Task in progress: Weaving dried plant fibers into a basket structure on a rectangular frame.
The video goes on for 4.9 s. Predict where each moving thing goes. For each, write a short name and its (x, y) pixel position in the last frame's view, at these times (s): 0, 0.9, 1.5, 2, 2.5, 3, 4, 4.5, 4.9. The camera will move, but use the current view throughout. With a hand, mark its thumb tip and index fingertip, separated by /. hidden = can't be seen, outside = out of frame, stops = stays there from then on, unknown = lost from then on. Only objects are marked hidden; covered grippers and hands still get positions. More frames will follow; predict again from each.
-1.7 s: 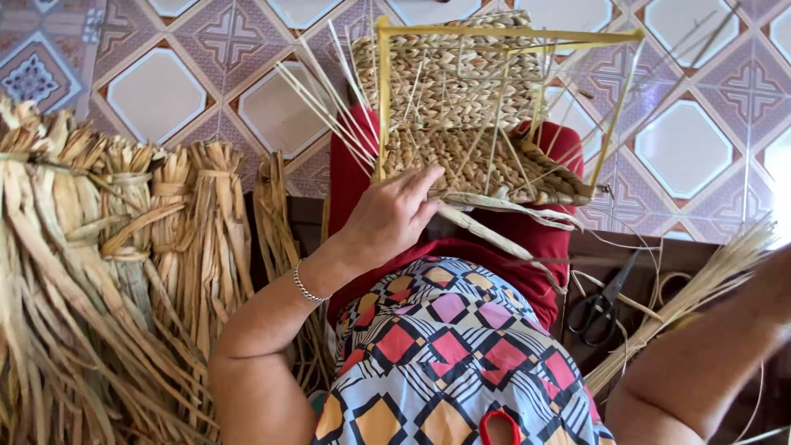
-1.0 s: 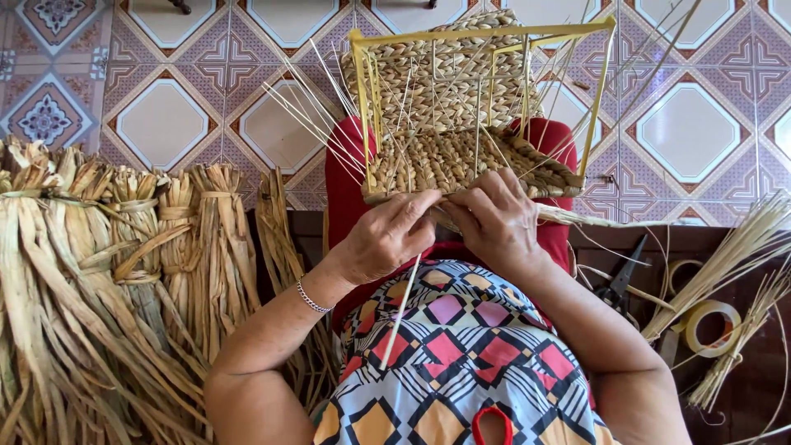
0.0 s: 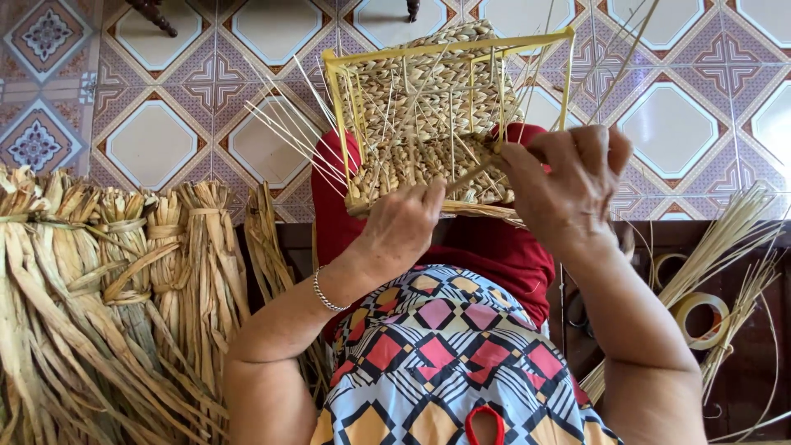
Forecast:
dried fiber weaving strands: (476, 192) (499, 157) (477, 139) (480, 179) (488, 195) (484, 208) (526, 224) (531, 224) (533, 231)
left hand: (434, 202)/(437, 183) (457, 228)/(441, 191) (428, 199)/(443, 184) (435, 190)/(449, 180) (436, 196)/(448, 189) (432, 223)/(444, 177) (472, 192)/(471, 195) (484, 187)/(497, 176) (464, 186)/(467, 181)
right hand: (491, 159)/(500, 152) (465, 171)/(451, 149) (476, 163)/(477, 152) (511, 208)/(495, 211) (544, 249)/(524, 248) (534, 248)/(530, 233) (597, 254)/(581, 255) (581, 257)/(573, 248) (662, 238)/(648, 236)

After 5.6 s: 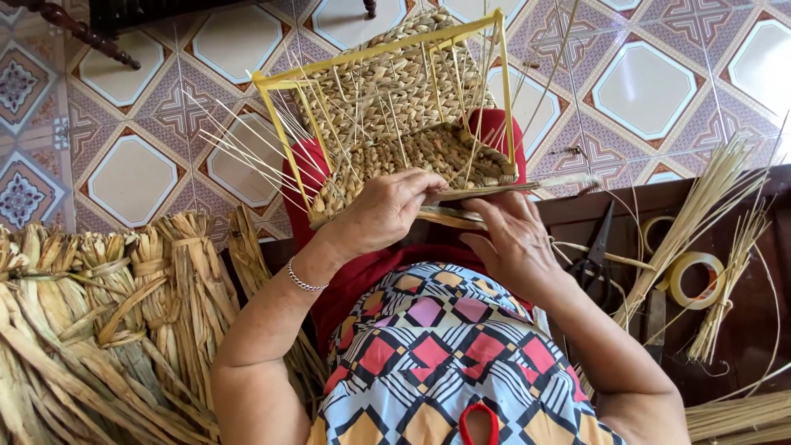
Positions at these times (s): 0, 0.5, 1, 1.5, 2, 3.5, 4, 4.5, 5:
dried fiber weaving strands: (476, 204) (478, 205) (481, 198) (515, 205) (481, 209) (510, 210) (507, 208) (485, 239) (495, 240)
left hand: (427, 196)/(443, 183) (422, 229)/(448, 183) (440, 209)/(432, 199) (432, 191)/(422, 191) (446, 183)/(442, 143) (484, 207)/(490, 162) (462, 198)/(460, 191) (466, 176)/(463, 148) (466, 176)/(464, 143)
right hand: (467, 240)/(471, 200) (490, 221)/(485, 205) (489, 187)/(482, 173) (456, 203)/(475, 199) (471, 231)/(480, 213) (511, 172)/(507, 181) (486, 189)/(505, 180) (482, 237)/(493, 228) (503, 220)/(508, 212)

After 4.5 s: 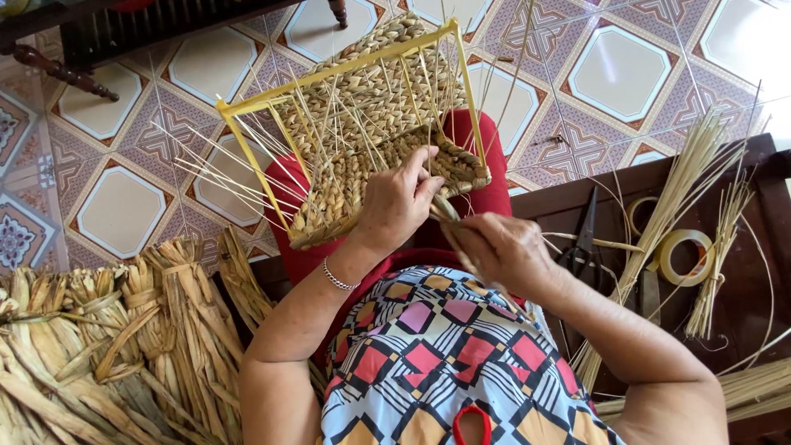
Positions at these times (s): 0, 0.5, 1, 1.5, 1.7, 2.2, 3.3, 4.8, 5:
partly woven basket on yellow rectangular frame: (365, 138) (364, 138) (357, 145) (358, 145) (358, 143) (346, 148) (346, 135) (370, 147) (370, 145)
dried fiber weaving strands: (463, 241) (475, 240) (480, 238) (473, 231) (449, 227) (429, 236) (432, 219) (515, 232) (527, 238)
left hand: (440, 179)/(434, 152) (439, 179)/(433, 147) (437, 181)/(424, 138) (431, 176)/(416, 135) (425, 166)/(420, 159) (283, 248)/(276, 235) (253, 304)/(250, 296) (443, 230)/(442, 217) (445, 230)/(443, 203)
right hand: (460, 239)/(470, 229) (483, 218)/(487, 210) (460, 133)/(461, 115) (472, 145)/(492, 121) (464, 192)/(472, 188) (412, 196)/(414, 190) (428, 186)/(435, 182) (475, 225)/(479, 213) (463, 224)/(469, 213)

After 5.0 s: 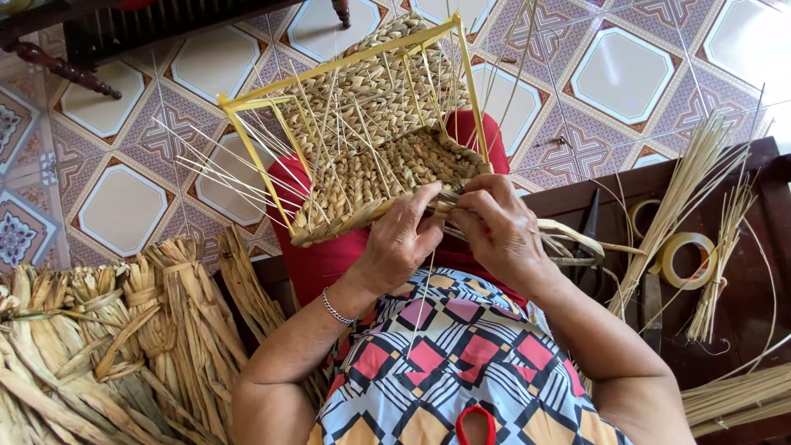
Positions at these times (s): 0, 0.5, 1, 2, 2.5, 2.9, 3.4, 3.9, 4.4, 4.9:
partly woven basket on yellow rectangular frame: (365, 136) (367, 139) (367, 137) (367, 141) (362, 143) (365, 143) (365, 138) (368, 133) (366, 131) (382, 124)
dried fiber weaving strands: (519, 229) (519, 204) (494, 216) (536, 192) (528, 210) (529, 222) (523, 214) (549, 224) (504, 225) (491, 206)
left hand: (438, 221)/(436, 194) (438, 203)/(434, 202) (440, 178)/(434, 130) (460, 209)/(474, 185) (470, 196)/(460, 191) (463, 195)/(457, 185) (462, 195)/(451, 187) (478, 200)/(474, 181) (434, 179)/(429, 182) (426, 173)/(412, 173)
right hand: (456, 215)/(463, 204) (451, 201)/(461, 188) (510, 224)/(521, 201) (496, 189)/(486, 169) (481, 172)/(481, 164) (493, 165)/(482, 165) (474, 183)/(502, 170) (465, 174)/(497, 174) (468, 202)/(476, 182) (595, 255)/(594, 254)

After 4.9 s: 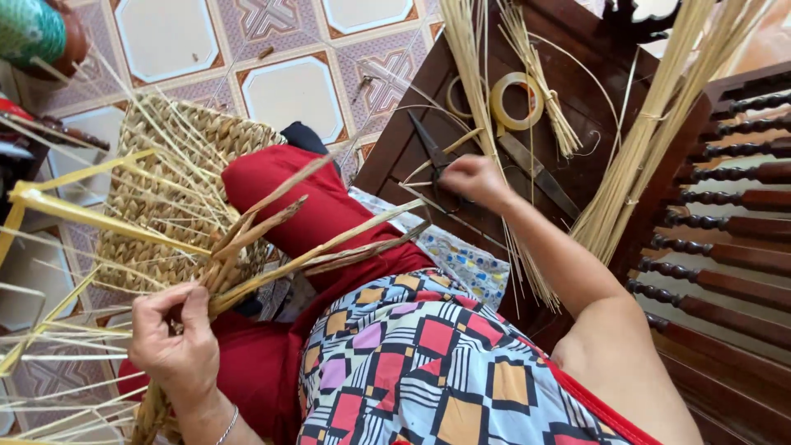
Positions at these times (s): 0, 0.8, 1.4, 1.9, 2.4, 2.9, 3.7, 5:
partly woven basket on yellow rectangular frame: (105, 297) (101, 299) (93, 288) (87, 291) (107, 300) (99, 311) (97, 311) (92, 328)
dried fiber weaving strands: (297, 245) (293, 236) (292, 230) (288, 233) (288, 241) (269, 251) (277, 240) (226, 268)
small tied bundle of short thin sticks: (540, 84) (540, 84) (535, 70) (516, 50) (356, 181) (345, 179) (475, 122) (475, 122)
left hand: (202, 283)/(190, 295) (219, 283)/(205, 287) (208, 280)/(195, 281) (215, 282)/(208, 274) (222, 270)/(215, 264) (191, 274)/(199, 273) (180, 277)/(185, 275) (209, 286)/(196, 292)
right hand: (448, 174)/(449, 172) (503, 114)/(498, 113) (553, 128)/(558, 124) (525, 118)/(534, 109) (411, 200)/(405, 183) (411, 191)/(406, 174) (351, 206)/(331, 199) (251, 279)/(241, 285)

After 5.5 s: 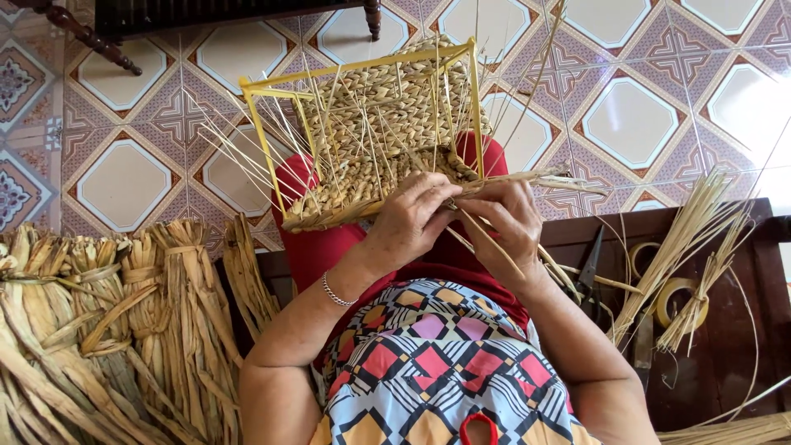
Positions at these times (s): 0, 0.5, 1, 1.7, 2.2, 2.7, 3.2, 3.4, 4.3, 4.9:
dried fiber weaving strands: (501, 198) (486, 205) (505, 216) (518, 215) (495, 192) (510, 154) (477, 123) (472, 128) (491, 159) (516, 196)
left hand: (451, 211)/(459, 190) (457, 187)/(459, 183) (461, 189)/(465, 173) (462, 187)/(456, 136) (438, 183)/(425, 160) (477, 180)/(469, 148) (462, 170)/(458, 161) (463, 181)/(459, 181) (454, 194)/(466, 179) (461, 212)/(471, 185)
right hand: (459, 210)/(462, 199) (491, 204)/(496, 188) (494, 226)/(510, 221) (524, 249)/(521, 231) (510, 178)/(510, 176) (508, 122)/(545, 106) (474, 141)/(458, 129) (479, 137)/(458, 127) (523, 176)/(511, 170) (590, 173)/(581, 185)

